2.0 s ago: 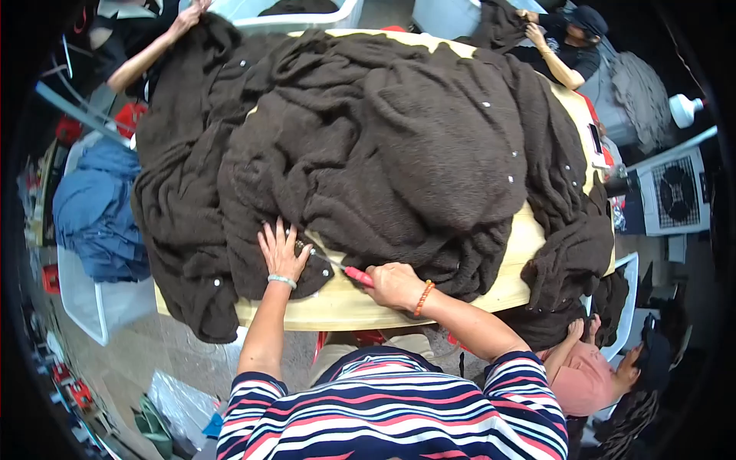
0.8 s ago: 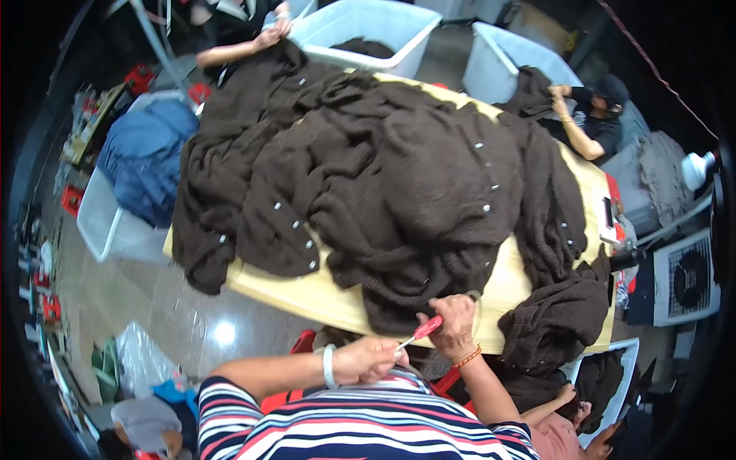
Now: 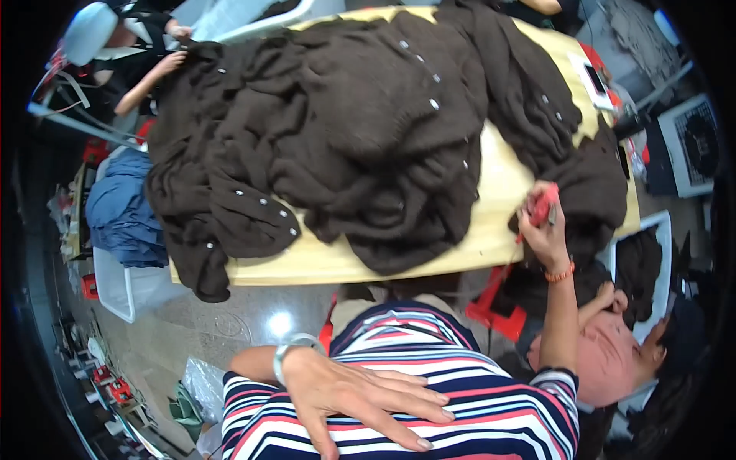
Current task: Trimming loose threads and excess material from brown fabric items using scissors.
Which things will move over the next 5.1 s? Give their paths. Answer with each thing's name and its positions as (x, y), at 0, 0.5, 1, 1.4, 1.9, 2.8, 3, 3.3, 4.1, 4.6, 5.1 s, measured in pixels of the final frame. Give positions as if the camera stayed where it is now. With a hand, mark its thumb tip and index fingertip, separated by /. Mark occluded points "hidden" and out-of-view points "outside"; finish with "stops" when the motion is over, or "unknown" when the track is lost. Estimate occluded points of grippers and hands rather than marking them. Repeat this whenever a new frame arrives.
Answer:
red-handled trimming tool: (544, 205) (504, 226) (472, 231) (436, 242) (355, 247) (335, 247) (337, 251) (338, 240) (313, 233) (304, 227) (323, 233)
brown buttoned cardigan: (251, 172) (251, 172) (251, 172) (251, 172) (246, 193) (246, 197) (248, 192) (248, 192) (248, 188) (251, 194) (245, 192)
left hand: outside/(423, 448) (318, 446)/(403, 416) (372, 454)/(419, 402) (319, 262)/(320, 242) (252, 204)/(242, 198) (300, 232)/(292, 214) (300, 232)/(293, 214) (301, 232)/(292, 215) (275, 215)/(262, 206) (265, 209)/(264, 206) (281, 222)/(262, 207)
right hand: (521, 213)/(529, 199) (490, 232)/(492, 214) (461, 244)/(465, 224) (447, 260)/(449, 237) (368, 251)/(359, 242) (348, 251)/(353, 245) (348, 256)/(355, 251) (349, 249)/(353, 242) (321, 240)/(324, 233) (311, 235)/(318, 228) (329, 241)/(334, 234)

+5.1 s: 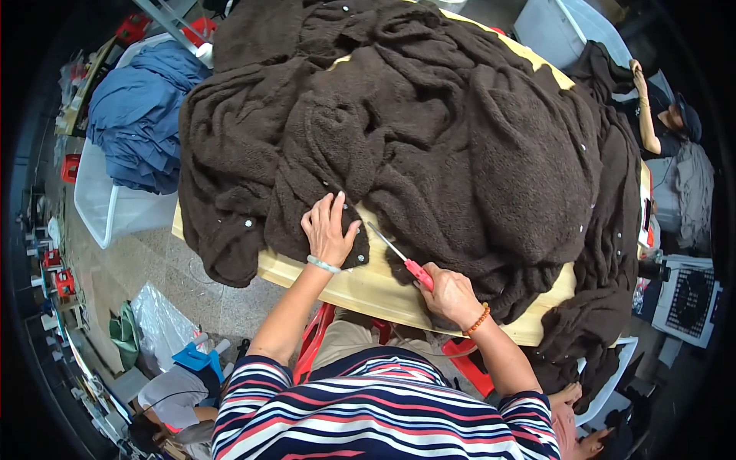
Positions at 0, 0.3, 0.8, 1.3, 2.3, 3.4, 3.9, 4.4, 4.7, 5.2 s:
red-handled trimming tool: (415, 270) (416, 283) (425, 279) (422, 255) (555, 303) (559, 302) (560, 300) (581, 232) (569, 281) (569, 289)
brown buttoned cardigan: (324, 167) (321, 171) (321, 152) (243, 33) (373, 32) (373, 32) (373, 32) (373, 32) (373, 32) hidden
brown buttoned cardigan: (523, 172) (523, 172) (523, 172) (523, 172) (523, 172) (523, 172) (523, 172) (504, 170) (509, 168) (501, 176)
left hand: (353, 222)/(340, 196) (347, 236)/(346, 216) (314, 213)/(298, 173) (141, 58)/(129, 47) (561, 229)/(590, 199) (519, 225)/(540, 206) (522, 226)/(533, 209) (504, 233)/(518, 216) (508, 224)/(526, 210) (470, 124)/(472, 104)
right hand: (421, 284)/(426, 276) (424, 297)/(430, 293) (432, 295)/(435, 287) (424, 273)/(429, 265) (541, 309)/(551, 296) (558, 313)/(560, 313) (555, 316)/(558, 312) (578, 251)/(580, 255) (566, 295)/(569, 293) (564, 299)/(568, 296)

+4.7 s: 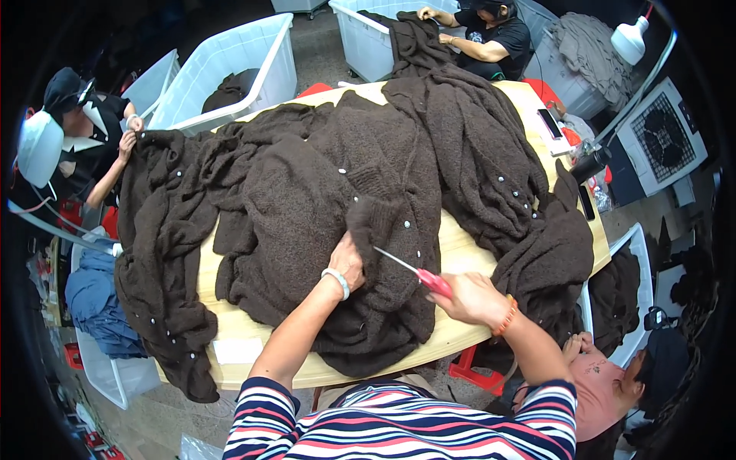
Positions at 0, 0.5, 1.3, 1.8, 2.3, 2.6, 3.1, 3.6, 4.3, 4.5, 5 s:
red-handled trimming tool: (429, 279) (436, 286) (406, 285) (340, 316) (348, 314) (352, 318) (336, 333) (353, 341) (352, 319) (343, 326) (351, 344)
brown buttoned cardigan: (333, 219) (298, 242) (291, 232) (298, 239) (294, 249) (299, 248) (302, 236) (303, 246) (289, 243) (290, 243) (292, 260)
left hand: (362, 263)/(372, 240) (218, 243)/(212, 230) (305, 226)/(280, 197) (279, 269)/(283, 256) (291, 325)/(301, 306) (278, 263)/(288, 258) (281, 290)/(280, 279) (270, 257)/(289, 256) (284, 261)/(286, 261) (286, 269)/(288, 273) (285, 298)/(297, 290)
right hand: (430, 296)/(442, 288) (434, 300)/(444, 292) (405, 300)/(412, 290) (350, 325)/(360, 316) (353, 325)/(359, 317) (359, 330)/(366, 322) (354, 352)/(361, 345) (360, 353)/(365, 341) (354, 331)/(361, 325) (352, 339)/(361, 332) (360, 357)/(369, 347)

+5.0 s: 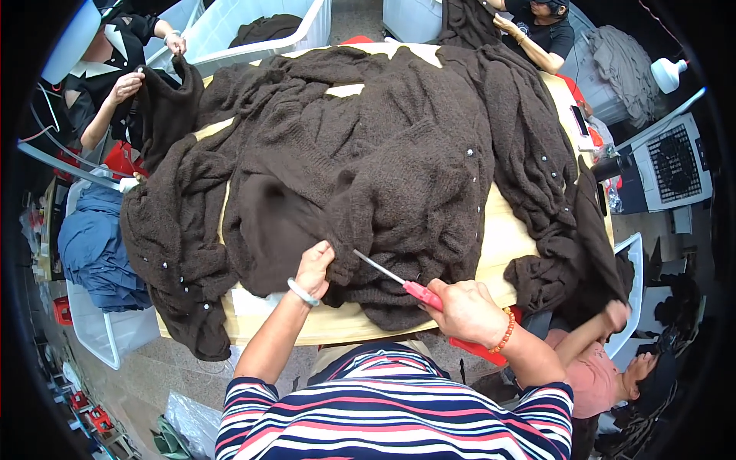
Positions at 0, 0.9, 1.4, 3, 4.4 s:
red-handled trimming tool: (419, 292) (430, 292) (419, 261) (412, 298) (506, 258)
brown buttoned cardigan: (345, 201) (349, 197) (348, 191) (345, 197) (224, 178)
left hand: (335, 241)/(346, 234) (328, 201)/(334, 201) (332, 205)/(334, 195) (346, 259)/(340, 242) (463, 195)/(467, 159)
right hand: (429, 306)/(437, 296) (438, 304)/(440, 293) (421, 272)/(428, 263) (425, 309)/(432, 297) (502, 265)/(509, 264)

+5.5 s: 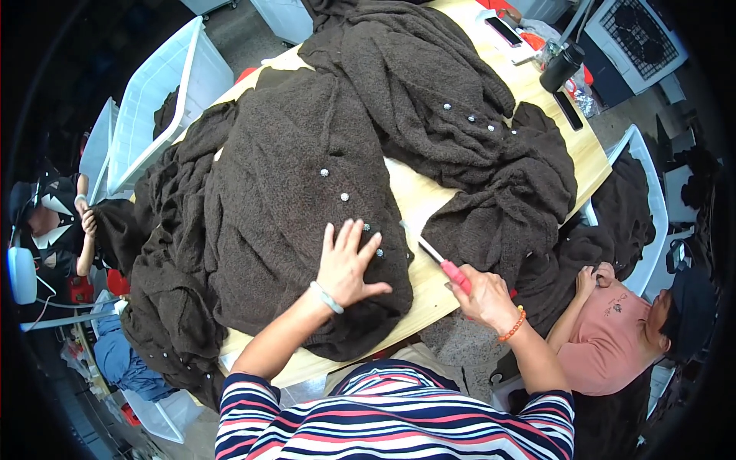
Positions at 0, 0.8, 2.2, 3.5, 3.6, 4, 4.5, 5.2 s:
red-handled trimming tool: (453, 273) (455, 241) (303, 84) (293, 313) (283, 298) (276, 284) (272, 279) (267, 275)
brown buttoned cardigan: (305, 201) (294, 208) (224, 241) (231, 220) (234, 223) (230, 225) (225, 221) (218, 223)
left hand: (380, 275)/(372, 233) (320, 231)/(312, 222) (159, 413)/(153, 392) (233, 267)/(234, 256) (234, 269)/(235, 257) (219, 250)/(218, 248) (232, 253)/(231, 257) (217, 251)/(219, 245)
right hand: (451, 288)/(459, 281) (451, 257)/(456, 251) (294, 111)/(312, 114) (303, 326)/(311, 313) (292, 311)/(303, 300) (281, 298)/(290, 287) (275, 293)/(283, 280) (272, 285)/(280, 277)

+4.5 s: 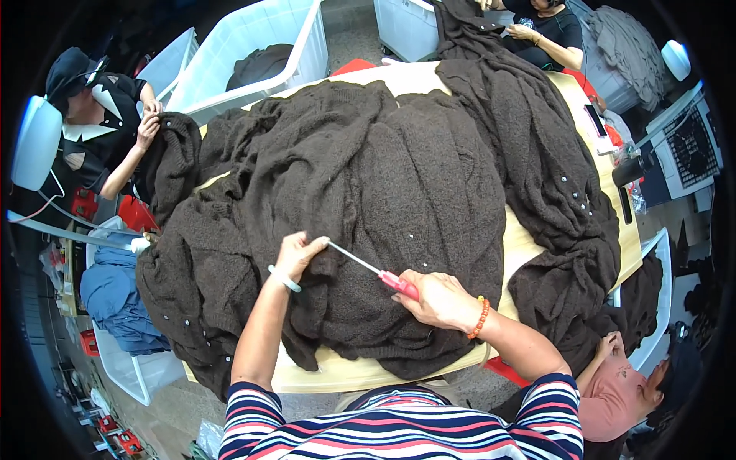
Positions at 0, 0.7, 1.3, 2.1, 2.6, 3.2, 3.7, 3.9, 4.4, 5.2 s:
red-handled trimming tool: (396, 283) (389, 277) (394, 279) (387, 291) (389, 238) (390, 272) (426, 284) (420, 298) (454, 266) (465, 305)
brown buttoned cardigan: (305, 201) (295, 192) (302, 194) (305, 193) (310, 174) (305, 188) (283, 205) (274, 211) (193, 233) (215, 274)
left hand: (325, 239)/(321, 243) (308, 231)/(309, 225) (331, 239)/(297, 218) (311, 235)/(315, 222) (329, 192)/(329, 190) (324, 214)/(323, 212) (291, 263)/(271, 254) (293, 288)/(262, 269) (106, 302)/(98, 294) (418, 269)/(422, 250)
right hand: (399, 298)/(406, 287) (395, 289)/(404, 282) (396, 289)/(405, 283) (392, 302)/(399, 291) (394, 251)/(402, 244) (393, 288)/(403, 278) (423, 300)/(430, 292) (419, 309)/(429, 302) (443, 280)/(452, 273) (466, 321)/(477, 313)

